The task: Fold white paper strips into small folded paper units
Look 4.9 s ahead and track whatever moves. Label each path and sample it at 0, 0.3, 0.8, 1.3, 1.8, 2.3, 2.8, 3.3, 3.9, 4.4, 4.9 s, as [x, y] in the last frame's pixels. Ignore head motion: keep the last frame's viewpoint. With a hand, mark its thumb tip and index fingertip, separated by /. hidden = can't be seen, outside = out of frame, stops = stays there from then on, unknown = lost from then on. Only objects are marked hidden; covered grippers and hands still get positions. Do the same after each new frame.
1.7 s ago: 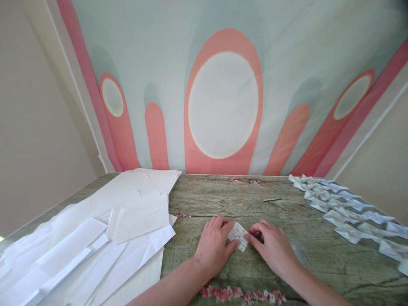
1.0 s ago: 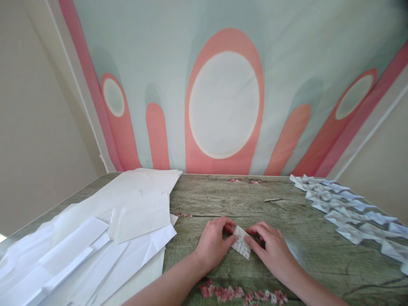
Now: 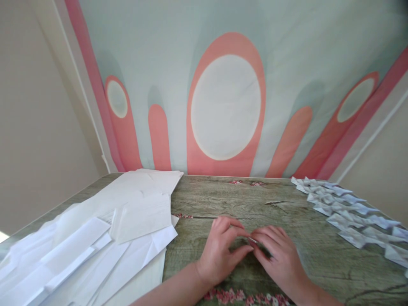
small folded white paper with writing: [252, 241] [252, 245] [255, 241] [246, 240] [244, 236] stops
left hand: [251, 248]/[250, 237] [253, 251]/[253, 247] [248, 246]/[248, 250] [239, 243]/[241, 244] [238, 242]/[239, 245] [236, 235]/[238, 239] [235, 233]/[235, 235] [236, 234]/[236, 233] [236, 234]/[238, 234] [241, 247]/[241, 246] [240, 255]/[242, 243]
right hand: [255, 242]/[250, 242] [256, 248]/[250, 247] [256, 241]/[250, 241] [254, 243]/[247, 244] [253, 245]/[248, 249] [251, 238]/[255, 249] [251, 235]/[257, 244] [251, 235]/[255, 240] [250, 235]/[255, 240] [250, 235]/[254, 240] [257, 236]/[253, 238]

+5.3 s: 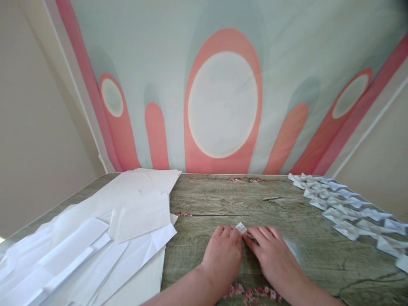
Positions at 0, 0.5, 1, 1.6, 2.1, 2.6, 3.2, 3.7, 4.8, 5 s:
left hand: [238, 250]/[240, 240] [238, 251]/[239, 241] [238, 248]/[241, 237] [228, 250]/[238, 237] [223, 253]/[227, 240] [238, 244]/[244, 232] [241, 245]/[243, 235] [236, 234]/[241, 228] [243, 239]/[255, 231] [243, 239]/[255, 229]
right hand: [251, 245]/[245, 241] [260, 245]/[254, 241] [264, 239]/[252, 237] [249, 241]/[240, 233] [251, 241]/[241, 233] [250, 241]/[240, 235] [260, 241]/[251, 239] [251, 238]/[247, 224] [253, 234]/[247, 227] [252, 235]/[245, 225]

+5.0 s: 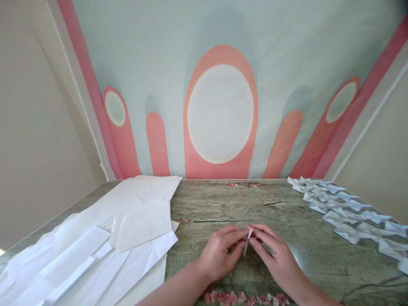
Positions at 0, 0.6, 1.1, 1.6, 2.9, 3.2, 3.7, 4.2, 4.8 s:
left hand: [244, 244]/[256, 234] [245, 243]/[254, 233] [243, 247]/[251, 229] [240, 245]/[250, 229] [237, 251]/[245, 241] [241, 254]/[245, 238] [242, 253]/[245, 238] [242, 261]/[245, 241] [241, 267]/[247, 245]
right hand: [253, 240]/[246, 231] [253, 245]/[249, 239] [253, 244]/[247, 237] [254, 243]/[246, 236] [260, 250]/[242, 241] [256, 249]/[244, 242] [257, 252]/[244, 243] stops

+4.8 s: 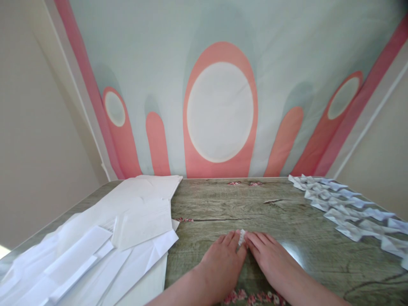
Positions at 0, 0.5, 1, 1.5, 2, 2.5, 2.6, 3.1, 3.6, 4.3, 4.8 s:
left hand: [241, 265]/[248, 243] [238, 266]/[248, 249] [240, 245]/[246, 243] [238, 238]/[240, 232] [239, 237]/[241, 233] [240, 236]/[241, 236] [239, 236]/[240, 235] [239, 235]/[235, 236] stops
right hand: [255, 247]/[245, 244] [255, 245]/[245, 242] [251, 246]/[243, 245] [251, 241]/[249, 246] [249, 237]/[250, 244] [248, 237]/[251, 244] [248, 236]/[252, 244] [249, 237]/[251, 243] [249, 237]/[250, 240] [253, 248]/[242, 245] [254, 249]/[242, 245]

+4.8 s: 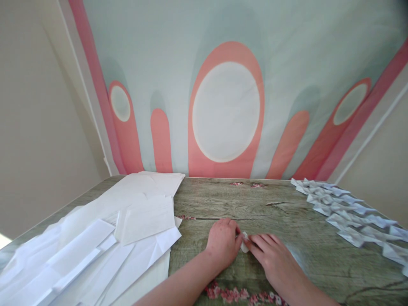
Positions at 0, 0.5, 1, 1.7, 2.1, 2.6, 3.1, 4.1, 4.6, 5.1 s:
left hand: [241, 235]/[238, 235] [240, 234]/[238, 235] [236, 236]/[239, 236] [250, 254]/[247, 241] [251, 257]/[247, 242] [252, 260]/[252, 242] [251, 260]/[244, 248] [246, 254]/[244, 247] [243, 246]/[245, 247] [242, 242]/[243, 225]
right hand: [257, 249]/[244, 245] [257, 248]/[245, 247] [255, 249]/[242, 245] [264, 245]/[247, 241] [269, 248]/[250, 246] [274, 250]/[251, 246] [276, 251]/[253, 249] [268, 241]/[252, 244] [253, 238]/[258, 243] [254, 236]/[255, 243]

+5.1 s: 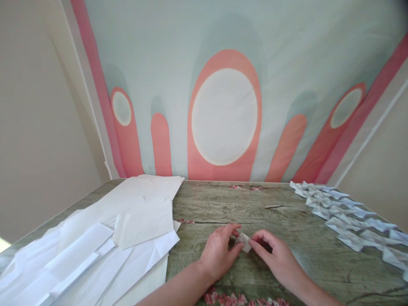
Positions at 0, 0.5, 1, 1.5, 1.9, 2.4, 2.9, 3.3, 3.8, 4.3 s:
left hand: [241, 247]/[241, 229] [241, 243]/[245, 232] [242, 240]/[245, 227] [245, 243]/[244, 242] [241, 249]/[245, 243] [243, 254]/[244, 252] [241, 247]/[243, 249] [240, 241]/[241, 247] [240, 241]/[238, 244] [240, 243]/[237, 240]
right hand: [252, 241]/[254, 247] [253, 246]/[250, 239] [247, 249]/[251, 255] [256, 246]/[254, 247] [257, 248]/[250, 249] [249, 254]/[249, 256] [252, 246]/[254, 254] [252, 242]/[255, 251] stops

